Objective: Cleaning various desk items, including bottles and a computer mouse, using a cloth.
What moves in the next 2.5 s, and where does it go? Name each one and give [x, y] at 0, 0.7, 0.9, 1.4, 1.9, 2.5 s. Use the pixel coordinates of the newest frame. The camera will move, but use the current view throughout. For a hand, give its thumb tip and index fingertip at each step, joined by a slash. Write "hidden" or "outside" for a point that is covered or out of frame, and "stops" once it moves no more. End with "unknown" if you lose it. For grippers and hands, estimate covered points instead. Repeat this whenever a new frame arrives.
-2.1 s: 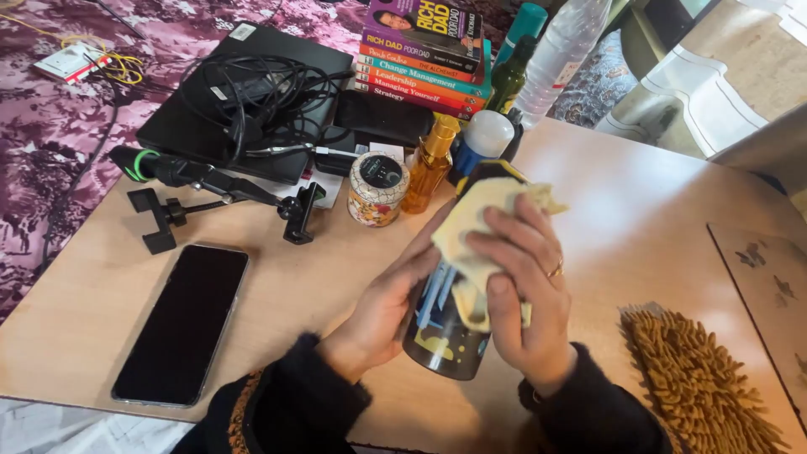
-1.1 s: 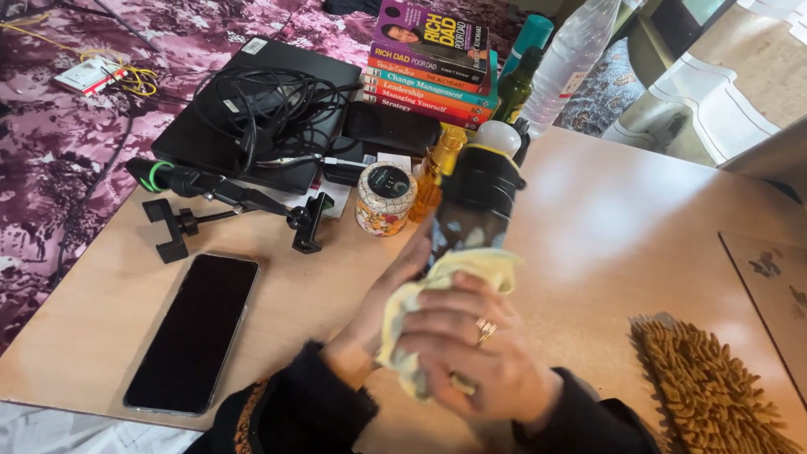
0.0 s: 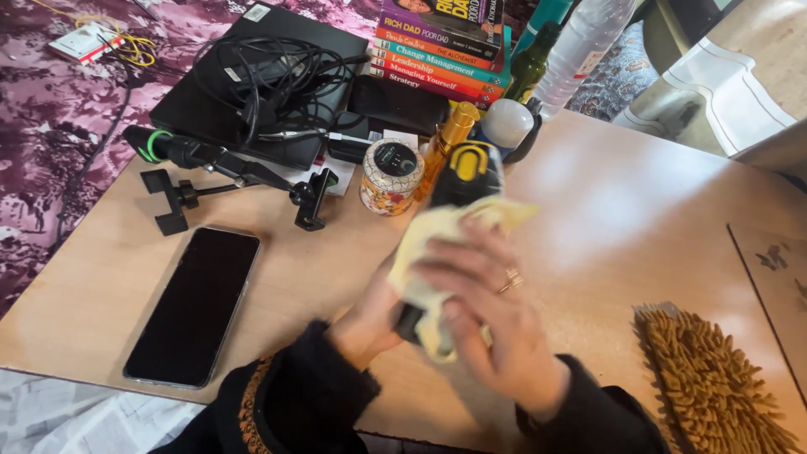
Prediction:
black flask with yellow-trimmed lid: [448, 240] [415, 217] [424, 214] [508, 260] [511, 294] [531, 284]
pale yellow cloth: [444, 259] [424, 277] [428, 292] [608, 215] [540, 266] [545, 219]
left hand: [451, 229]/[487, 232] [411, 197]/[455, 227] [415, 208]/[463, 242] [498, 314]/[487, 215] [500, 331]/[494, 235] [509, 344]/[500, 236]
right hand: [451, 306]/[419, 274] [426, 321]/[415, 261] [411, 329]/[417, 280] [607, 260]/[650, 229] [531, 286]/[515, 265] [534, 270]/[535, 258]

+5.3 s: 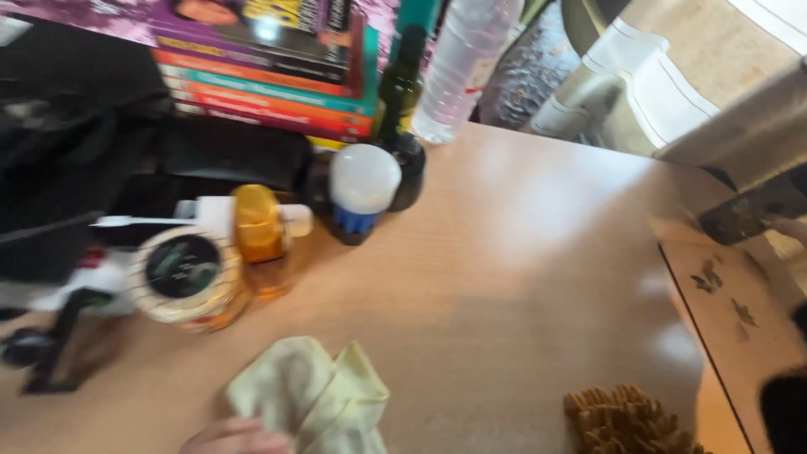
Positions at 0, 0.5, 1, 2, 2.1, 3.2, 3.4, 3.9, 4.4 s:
black flask with yellow-trimmed lid: [760, 211] outside stops
pale yellow cloth: hidden outside outside outside [407, 379] outside [303, 425] [287, 424] [305, 423]
amber bottle with gold cap: [262, 242] [262, 242] [274, 258] [279, 366] [307, 367] [310, 380] [287, 410] [262, 439] outside
right hand: [742, 160]/[770, 149] [453, 261]/[449, 191] [250, 282]/[279, 263] [338, 417]/[326, 398] [441, 361]/[426, 346] outside/[271, 412] outside/[296, 400] outside/[265, 430] [305, 453]/[281, 423]

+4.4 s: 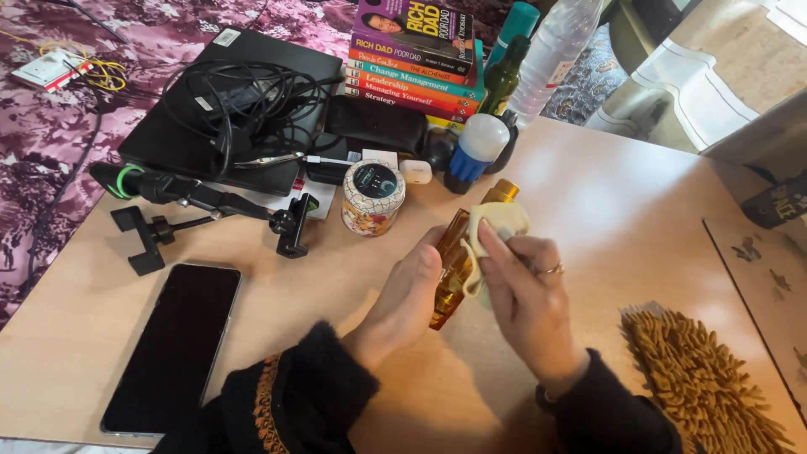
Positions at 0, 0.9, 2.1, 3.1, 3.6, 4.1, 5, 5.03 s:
pale yellow cloth: [492, 240] [466, 256] [426, 306] [470, 257] [435, 301] [445, 276] stops
amber bottle with gold cap: [463, 257] [448, 243] [448, 225] [451, 274] [433, 244] [447, 263] [479, 247] [478, 247]
left hand: [427, 246]/[472, 235] [407, 227]/[463, 231] [426, 219]/[460, 228] [435, 233]/[470, 251] [406, 214]/[448, 241] [434, 229]/[467, 254] [455, 292]/[454, 232] [452, 291]/[452, 233]
right hand: [485, 265]/[484, 233] [464, 286]/[457, 256] [440, 324]/[429, 298] [478, 275]/[473, 245] [454, 315]/[447, 277] [460, 299]/[449, 270] [498, 287]/[487, 260] [500, 286]/[489, 261]

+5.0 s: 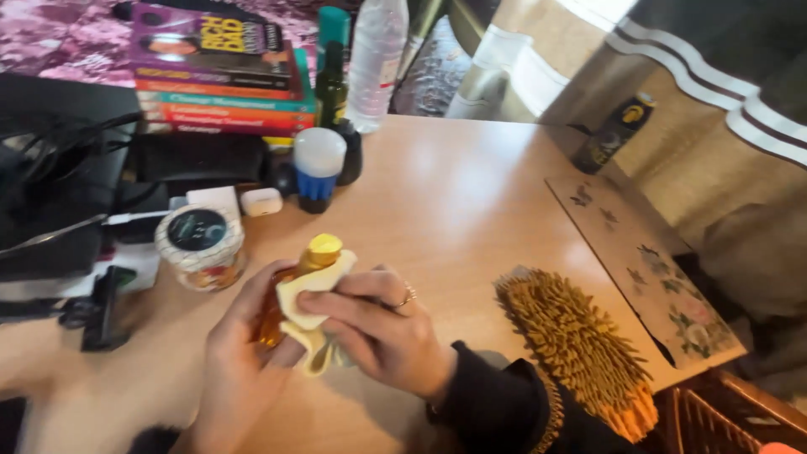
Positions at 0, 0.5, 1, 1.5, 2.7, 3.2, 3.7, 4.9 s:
pale yellow cloth: [313, 309] [368, 261] [329, 274] [332, 299] [332, 299] [332, 299] [332, 299] [267, 284]
amber bottle with gold cap: [293, 290] [281, 315] [273, 276] [436, 291] [673, 190] hidden hidden [641, 195]
patterned round jar with black label: [202, 247] [202, 247] [202, 247] [202, 247] [202, 247] [202, 247] [202, 247] [248, 273]
left hand: [308, 330]/[292, 268] [332, 330]/[313, 276] [281, 305]/[245, 256] [310, 334]/[265, 265] unknown
right hand: [331, 322]/[311, 299] [367, 257]/[356, 242] [348, 274]/[329, 257] [351, 337]/[338, 272] [674, 181]/[698, 181] [576, 139]/[582, 143] unknown

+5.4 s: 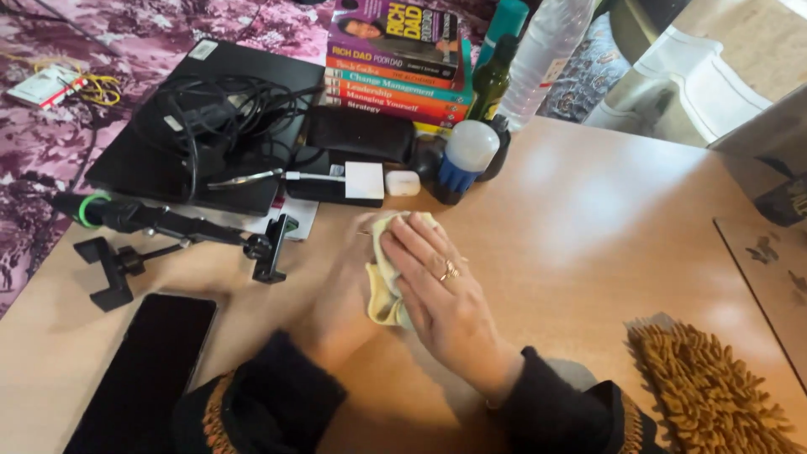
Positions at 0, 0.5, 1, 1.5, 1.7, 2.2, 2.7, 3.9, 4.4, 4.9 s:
pale yellow cloth: [393, 271] [394, 262] [422, 263] [447, 275] [417, 269] [403, 251] [402, 278] [466, 237] [443, 227] [444, 242]
patterned round jar with black label: [388, 243] [388, 241] [404, 257] [423, 266] [397, 240] [393, 236] [388, 230] [409, 244] [422, 273] [386, 224]
left hand: [407, 260]/[410, 224] [406, 259]/[400, 207] [408, 289]/[402, 209] [415, 298]/[421, 228] [394, 275]/[390, 198] [418, 282]/[408, 233] [398, 228]/[394, 199] [433, 278]/[395, 195] [428, 307]/[418, 224] [413, 258]/[362, 181]
right hand: [407, 278]/[393, 235] [390, 291]/[409, 214] [434, 251]/[430, 198] [448, 229]/[416, 201] [437, 253]/[424, 212] [401, 267]/[386, 234] [417, 276]/[430, 215] [449, 235]/[464, 208] [432, 250]/[442, 238] [445, 256]/[448, 238]

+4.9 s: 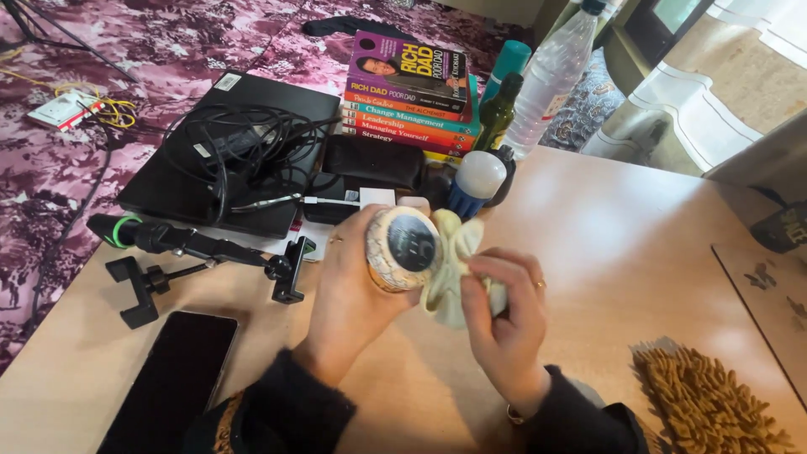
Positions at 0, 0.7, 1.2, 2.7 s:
pale yellow cloth: [456, 267] [440, 253] [458, 277] [470, 273]
patterned round jar with black label: [402, 250] [406, 261] [435, 283] [438, 283]
left hand: [428, 282]/[383, 210] [426, 298]/[400, 225] [443, 326]/[429, 245] [465, 329]/[442, 244]
right hand: [460, 281]/[463, 264] [435, 290]/[420, 263] [463, 259]/[446, 237] [481, 255]/[462, 234]

